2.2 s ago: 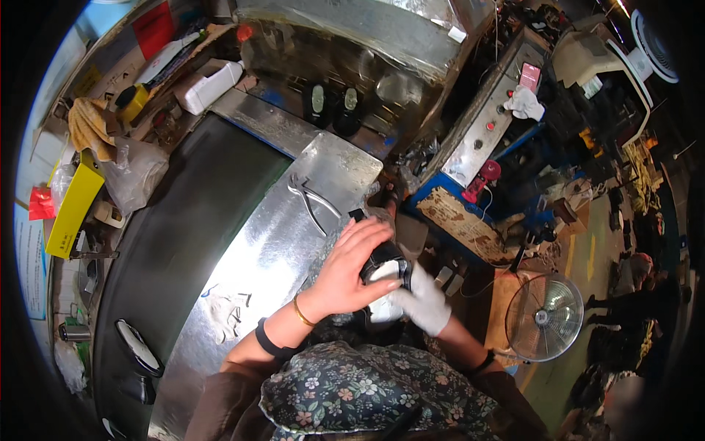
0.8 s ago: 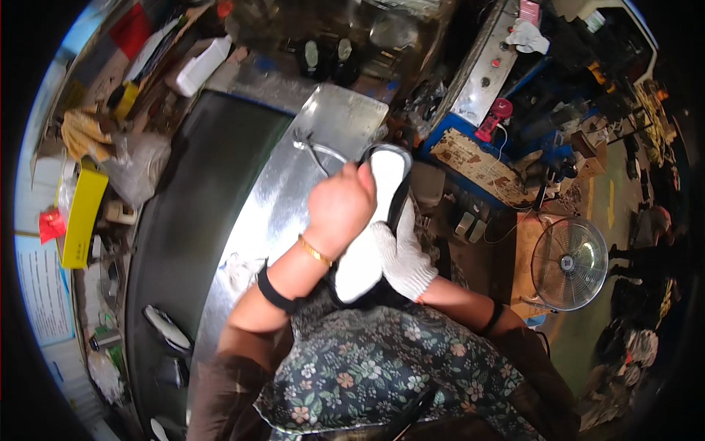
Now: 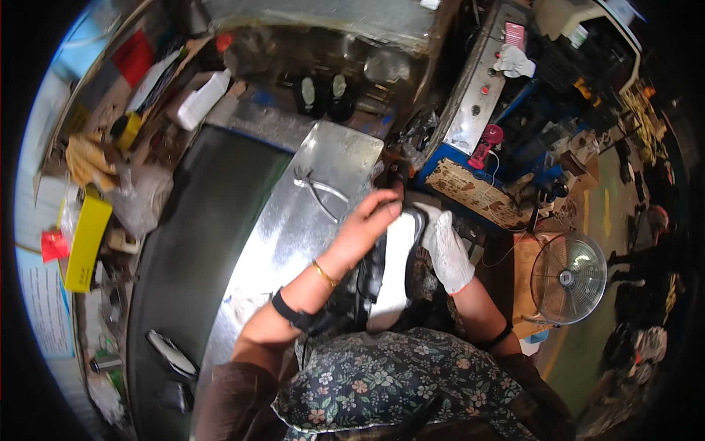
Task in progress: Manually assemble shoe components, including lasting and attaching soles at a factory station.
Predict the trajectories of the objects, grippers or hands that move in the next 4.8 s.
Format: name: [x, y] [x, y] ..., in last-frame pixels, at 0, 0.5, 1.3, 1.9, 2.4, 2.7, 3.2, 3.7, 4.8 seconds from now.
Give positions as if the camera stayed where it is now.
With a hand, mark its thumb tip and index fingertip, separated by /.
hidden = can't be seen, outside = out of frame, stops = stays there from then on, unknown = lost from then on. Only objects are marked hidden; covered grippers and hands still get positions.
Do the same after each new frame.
black leather shoe on a last: [391, 265] [395, 257] [429, 254] [432, 254] [375, 100] [357, 100] stops
black leather shoe on a last: [171, 354] [171, 354] [171, 354] [171, 354] [171, 354] [171, 354] [171, 354] [177, 341] [458, 274]
left hand: [392, 208]/[395, 201] [388, 225]/[385, 201] [429, 277]/[412, 209] [353, 257]/[352, 242] [364, 267]/[354, 249] [361, 267]/[351, 250] [263, 277]/[252, 266] [191, 336]/[192, 338] [373, 273]/[339, 210]
right hand: [427, 214]/[404, 217] [409, 214]/[390, 202] [446, 215]/[420, 198] [484, 274]/[467, 259] [371, 120]/[382, 118] [350, 155]/[354, 151] [360, 264]/[355, 250] [349, 269]/[346, 255] [388, 246]/[379, 224]

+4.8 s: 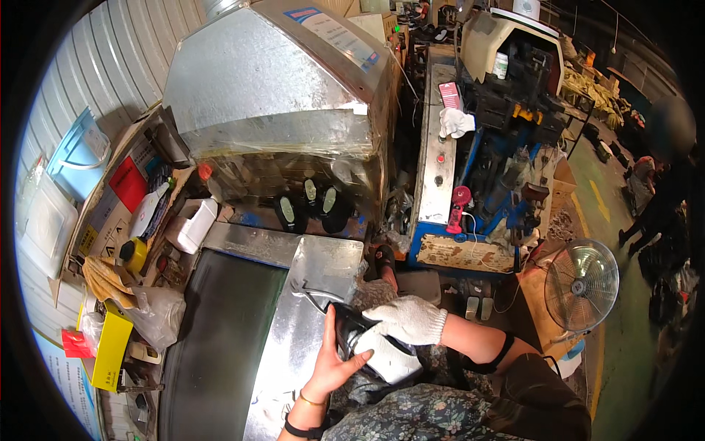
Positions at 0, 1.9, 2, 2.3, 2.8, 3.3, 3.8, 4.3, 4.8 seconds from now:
black leather shoe on a last: [374, 347] [381, 343] [379, 343] [356, 344] [366, 345] [372, 352] [367, 348] [321, 373] [231, 247]
left hand: [371, 355]/[330, 310] [349, 317]/[350, 297] [334, 315]/[345, 296] [338, 307]/[334, 309] [325, 317]/[336, 308] [373, 307]/[377, 294] [368, 308]/[366, 295] [307, 307]/[321, 318] [224, 263]/[198, 241]
right hand: [378, 330]/[367, 314] [401, 345]/[392, 323] [401, 345]/[391, 326] [359, 353]/[377, 311] [374, 351]/[385, 310] [384, 300]/[369, 295] [380, 308]/[369, 294] [332, 386]/[303, 343] [337, 340]/[329, 335]

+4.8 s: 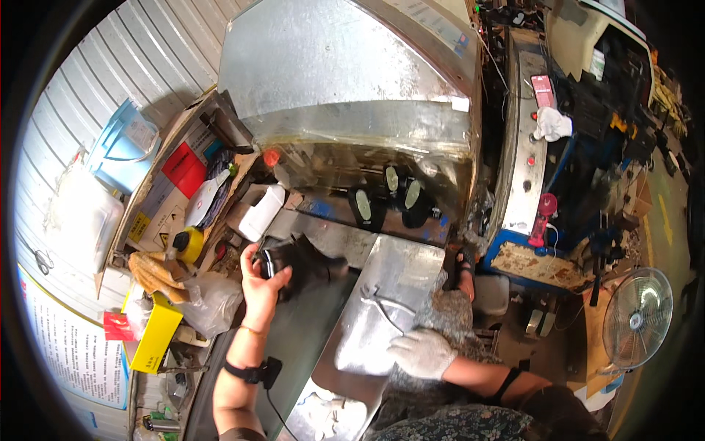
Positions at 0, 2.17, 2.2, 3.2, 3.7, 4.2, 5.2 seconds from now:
black leather shoe on a last: [297, 265] [330, 202] stops
black leather shoe on a last: hidden [279, 396] [292, 397] [457, 423] [452, 405] [441, 401] [432, 415]
left hand: [289, 271]/[260, 245] [293, 401]/[296, 389] [308, 401]/[309, 387] [445, 357]/[430, 313] [440, 352]/[426, 323] [437, 361]/[424, 329] [417, 358]/[400, 338]
right hand: [402, 360]/[395, 354] [381, 358]/[377, 339] [378, 358]/[374, 332] [453, 373]/[456, 337] [482, 345]/[448, 345] [457, 362]/[453, 347] [429, 380]/[456, 348]

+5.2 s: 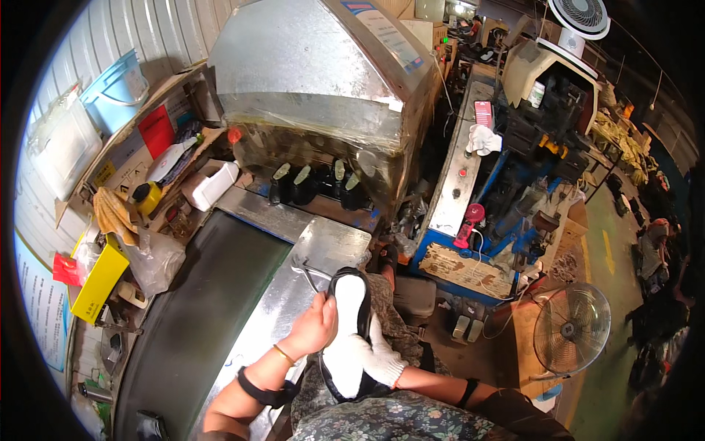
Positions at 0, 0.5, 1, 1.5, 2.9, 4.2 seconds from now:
black leather shoe on a last: [348, 334] [357, 335] [354, 340] [353, 337] [284, 359] [333, 195]
left hand: [339, 311]/[325, 298] [324, 308]/[341, 296] [355, 295]/[351, 281] [350, 301]/[354, 280] [257, 336]/[260, 327] [309, 243]/[310, 242]
right hand: [350, 340]/[377, 318] [364, 341]/[381, 313] [379, 320]/[380, 325] [356, 293]/[350, 274] [327, 310]/[323, 303] [329, 318]/[324, 309]

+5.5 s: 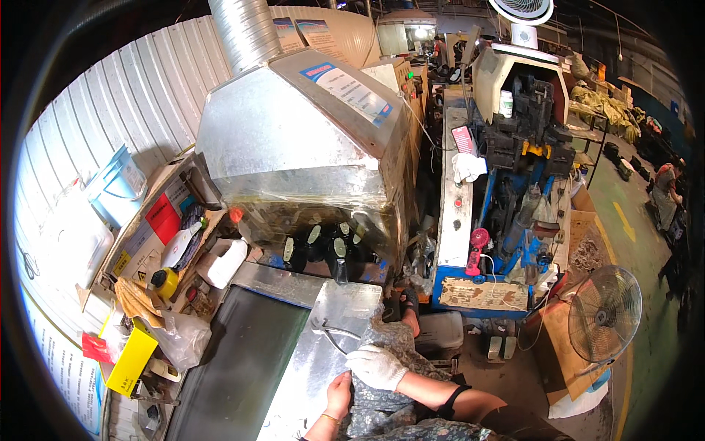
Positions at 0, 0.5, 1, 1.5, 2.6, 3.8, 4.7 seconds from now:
black leather shoe on a last: hidden hidden hidden outside outside [273, 376] [379, 366]
left hand: [348, 375]/[352, 374] [350, 372]/[351, 374] [350, 374]/[351, 378] [350, 371]/[353, 376] outside [285, 417]/[320, 398] [400, 371]/[372, 337]
right hand: [357, 370]/[350, 365] [362, 371]/[354, 364] [363, 370]/[356, 364] [361, 367]/[356, 364] [359, 360]/[355, 359] [377, 369]/[359, 305] [390, 364]/[377, 341]

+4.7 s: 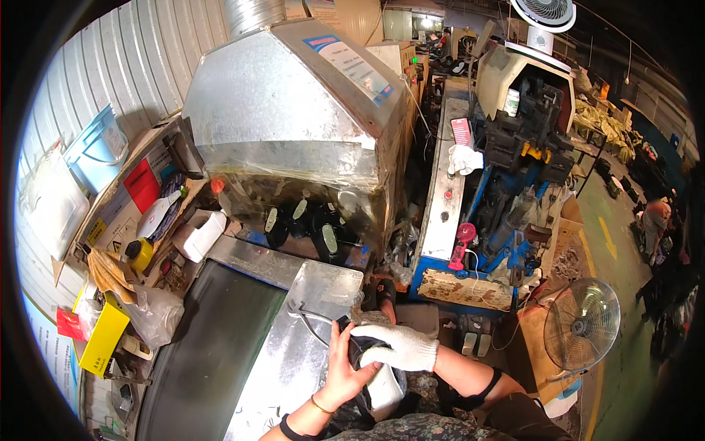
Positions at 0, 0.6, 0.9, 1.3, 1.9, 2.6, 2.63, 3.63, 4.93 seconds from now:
black leather shoe on a last: [374, 375] [363, 382] [358, 382] [343, 373] [326, 365] [319, 379] [321, 378] [331, 387] [332, 366]
left hand: [379, 366]/[352, 328] [374, 363]/[351, 331] [365, 339]/[345, 314] [357, 357]/[340, 328] [358, 349]/[344, 319] [332, 362]/[330, 346] [327, 360]/[330, 345] [334, 334]/[345, 325] [367, 369]/[357, 325]
right hand: [369, 359]/[357, 333] [389, 363]/[376, 339] [393, 357]/[390, 359] [387, 354]/[374, 360] [381, 374]/[377, 342] [367, 380]/[380, 345] [368, 379]/[381, 344] [370, 384]/[377, 350] [373, 343]/[356, 328]

